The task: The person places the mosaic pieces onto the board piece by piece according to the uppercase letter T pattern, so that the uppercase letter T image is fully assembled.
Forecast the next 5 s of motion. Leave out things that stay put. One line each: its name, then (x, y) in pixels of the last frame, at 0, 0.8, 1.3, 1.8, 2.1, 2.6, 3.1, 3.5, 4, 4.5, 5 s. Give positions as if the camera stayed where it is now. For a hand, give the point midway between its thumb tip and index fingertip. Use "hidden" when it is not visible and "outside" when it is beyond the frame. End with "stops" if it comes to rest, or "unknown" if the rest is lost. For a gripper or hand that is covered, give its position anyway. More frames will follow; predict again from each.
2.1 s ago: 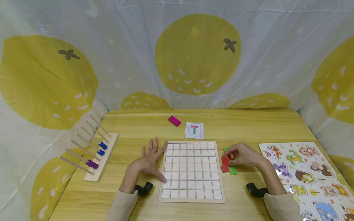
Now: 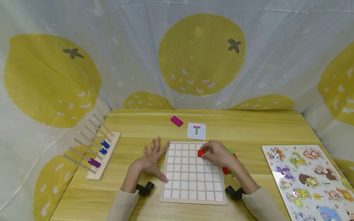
red square tile: (226, 171) (226, 171) (226, 171) (226, 171) (226, 171) (226, 171) (226, 171) (226, 171) (226, 170) (227, 168) (227, 162)
right hand: (197, 155) (197, 154) (203, 153) (221, 162) (225, 168) (224, 172) (223, 173) (223, 173) (224, 173) (225, 170) (224, 164)

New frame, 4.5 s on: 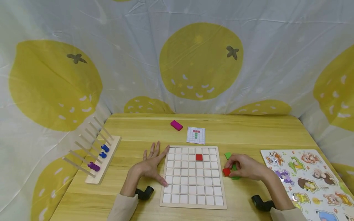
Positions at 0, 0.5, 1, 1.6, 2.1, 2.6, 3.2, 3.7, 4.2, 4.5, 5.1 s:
red square tile: (226, 172) (226, 166) (212, 160) (200, 156) (195, 156) (194, 156) stops
right hand: (224, 173) (224, 168) (209, 163) (196, 159) (192, 157) (191, 158) (189, 157) (188, 158) (193, 155) (211, 154) (227, 159)

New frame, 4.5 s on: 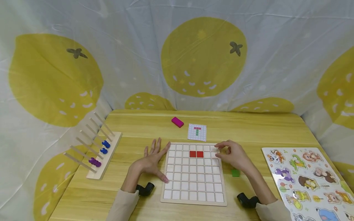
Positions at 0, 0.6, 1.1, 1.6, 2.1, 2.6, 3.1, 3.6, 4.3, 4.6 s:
red square tile: (234, 158) (234, 158) (233, 158) (233, 156) (235, 155) (213, 151) (191, 152) (187, 153) stops
right hand: (212, 152) (228, 156) (230, 158) (231, 159) (232, 158) (210, 154) (187, 154) (182, 154) stops

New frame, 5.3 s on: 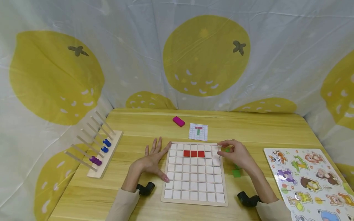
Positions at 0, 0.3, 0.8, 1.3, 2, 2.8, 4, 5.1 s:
green square tile: (228, 151) (228, 151) (228, 151) (230, 151) (228, 151) (212, 153) (194, 161) (194, 161)
right hand: (214, 149) (223, 149) (226, 151) (226, 153) (225, 153) (208, 155) (190, 163) (195, 160)

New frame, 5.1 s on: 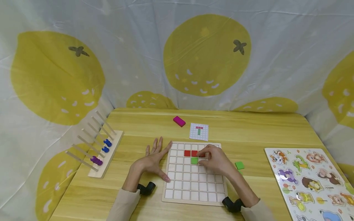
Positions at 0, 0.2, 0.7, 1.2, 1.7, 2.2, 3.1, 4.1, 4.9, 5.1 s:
green square tile: (240, 165) (240, 165) (240, 165) (240, 165) (238, 164) (235, 160) (197, 167) (194, 168) stops
right hand: (196, 160) (209, 156) (233, 161) (235, 165) (235, 165) (232, 161) (194, 170) (191, 171) (210, 162) (224, 162)

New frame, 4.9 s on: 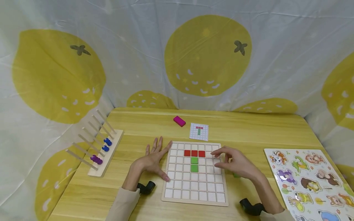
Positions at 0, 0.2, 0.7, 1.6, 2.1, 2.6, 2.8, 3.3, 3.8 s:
green square tile: (236, 175) (236, 175) (236, 175) (236, 171) (231, 167) (231, 164) (231, 162) (202, 171) (195, 177)
right hand: (210, 162) (224, 162) (232, 170) (231, 172) (228, 168) (228, 165) (227, 163) (199, 173) (192, 180)

